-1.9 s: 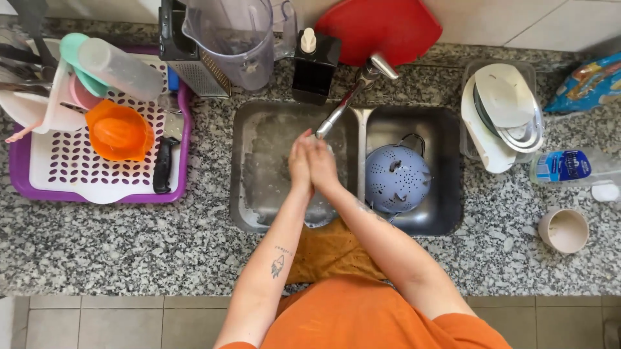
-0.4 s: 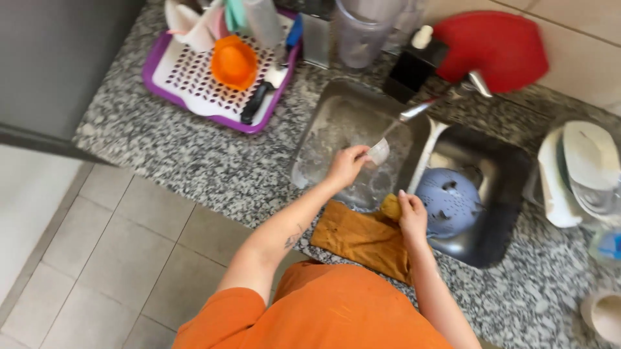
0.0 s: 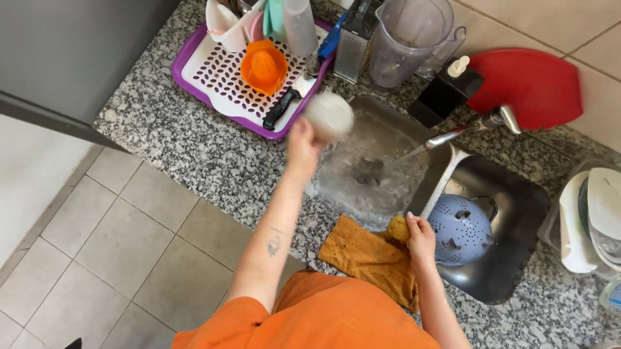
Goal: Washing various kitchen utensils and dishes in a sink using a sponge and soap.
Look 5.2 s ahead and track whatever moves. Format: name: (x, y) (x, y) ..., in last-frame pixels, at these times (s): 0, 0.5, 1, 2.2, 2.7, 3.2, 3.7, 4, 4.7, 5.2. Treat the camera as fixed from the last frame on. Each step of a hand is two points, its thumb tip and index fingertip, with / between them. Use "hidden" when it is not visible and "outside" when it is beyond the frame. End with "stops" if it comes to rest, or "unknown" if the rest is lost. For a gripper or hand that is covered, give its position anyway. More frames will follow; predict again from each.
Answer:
small white plastic bowl: (330, 116) (283, 65) (278, 63) stops
yellow sponge: (398, 228) (402, 220) (584, 251) (382, 158) (409, 165) (409, 178) (409, 191) (426, 193) (453, 226) (392, 181)
white square plate: (606, 202) (606, 202) (606, 202) (376, 151) (384, 166) (390, 169) (377, 165) (385, 176) (401, 165) (388, 162)
left hand: (307, 117)/(309, 115) (274, 71)/(263, 63) (331, 113)/(324, 108) (364, 135)/(386, 153) (383, 135)/(392, 148) (390, 142)/(392, 151) (368, 139)/(375, 153) (371, 151)/(377, 164) (391, 152)/(393, 144) (387, 188)/(380, 157)
right hand: (411, 214)/(408, 221) (412, 209)/(408, 212) (618, 239)/outside (388, 161)/(391, 156) (405, 162)/(411, 168) (422, 146)/(425, 151) (410, 178)/(412, 189) (428, 178)/(433, 171) (456, 216)/(460, 214) (392, 187)/(396, 170)

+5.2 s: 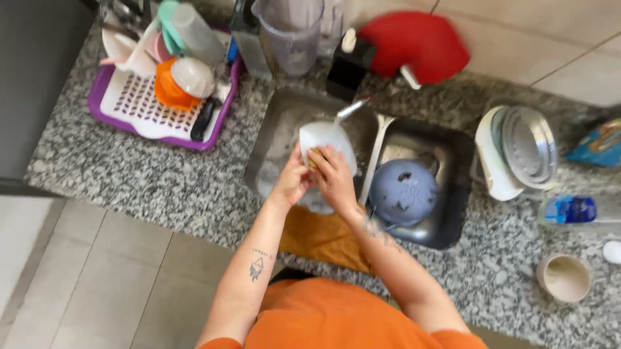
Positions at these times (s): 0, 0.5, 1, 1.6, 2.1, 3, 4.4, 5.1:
yellow sponge: (312, 161) (341, 139) (343, 161) (345, 188) (346, 192) (340, 194) (331, 184) (368, 193)
white square plate: (327, 145) (315, 149) (319, 136) (324, 143) (326, 132) (188, 52) hidden outside
orange cloth: (325, 238) (325, 238) (325, 238) (325, 238) (325, 238) (325, 238) (301, 235) (278, 218)
left hand: (317, 168)/(306, 142) (306, 157)/(302, 134) (315, 142)/(317, 121) (299, 136)/(302, 126) (311, 150)/(319, 152) (167, 54)/(172, 35) (267, 261)/(290, 268) (297, 263)/(317, 262)
right hand: (315, 166)/(313, 149) (336, 138)/(337, 134) (330, 111)/(330, 102) (349, 195)/(347, 186) (353, 197)/(351, 190) (345, 196)/(346, 191) (338, 185)/(339, 179) (384, 190)/(381, 186)

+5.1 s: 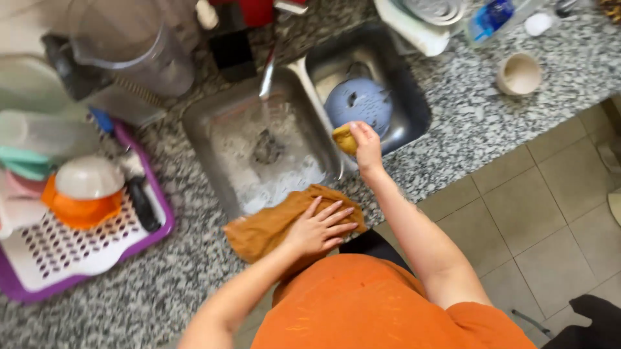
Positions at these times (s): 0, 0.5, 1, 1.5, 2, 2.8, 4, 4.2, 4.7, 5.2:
yellow sponge: (343, 139) (453, 34) (467, 31) (285, 103) (277, 110) (274, 104) (285, 132) (290, 144) stops
oval steel tray: (437, 8) (437, 8) (410, 4) (257, 143) (267, 137) (265, 131) (246, 151) (258, 150) (273, 120) (262, 127)
orange cloth: (291, 223) (334, 207) stops
left hand: (342, 242)/(355, 227) (367, 165)/(370, 161) (299, 114)/(302, 112) (250, 165)/(234, 151) (275, 162)/(252, 145) (272, 157)/(254, 138) (234, 184)/(217, 171) (249, 184)/(240, 172) (237, 150)/(228, 140) (244, 160)/(237, 142)
right hand: (355, 125)/(349, 125) (450, 13)/(457, 26) (460, 9)/(465, 6) (284, 91)/(289, 91) (268, 108)/(271, 105) (272, 100)/(272, 92) (272, 114)/(272, 116) (278, 119)/(277, 114) (301, 97)/(304, 92) (284, 98)/(281, 95)

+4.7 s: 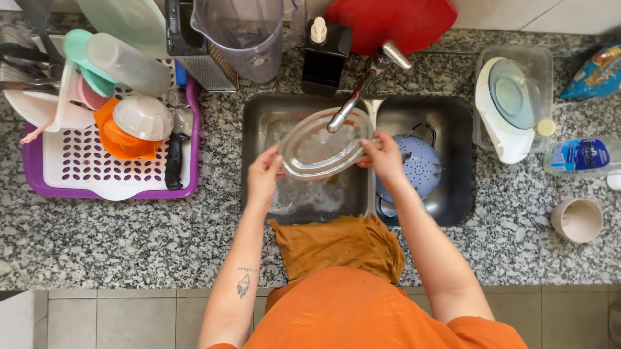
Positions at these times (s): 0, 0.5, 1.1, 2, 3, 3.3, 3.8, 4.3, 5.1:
oval steel tray: (325, 143) (310, 144) (321, 136) (310, 142) (331, 163) (316, 172) (244, 190) hidden hidden
left hand: (279, 158)/(276, 145) (281, 171)/(284, 153) (340, 130)/(336, 104) (282, 148)/(293, 142) (297, 181)/(293, 163) (290, 169)/(290, 163) (216, 187)/(232, 180) (94, 10)/(101, 20) unknown
right hand: (362, 140)/(367, 136) (345, 129)/(343, 124) (366, 139)/(358, 133) (321, 121)/(327, 108) (362, 148)/(364, 145) (347, 159)/(349, 158) (322, 176)/(324, 169) (328, 203)/(326, 201) (542, 140)/(544, 141)

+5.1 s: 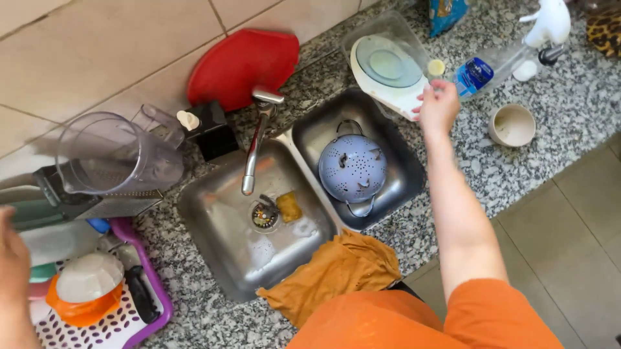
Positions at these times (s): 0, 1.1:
clear glass saucer: (388, 61) (241, 237)
right hand: (426, 88)/(429, 87) (282, 215)/(281, 204)

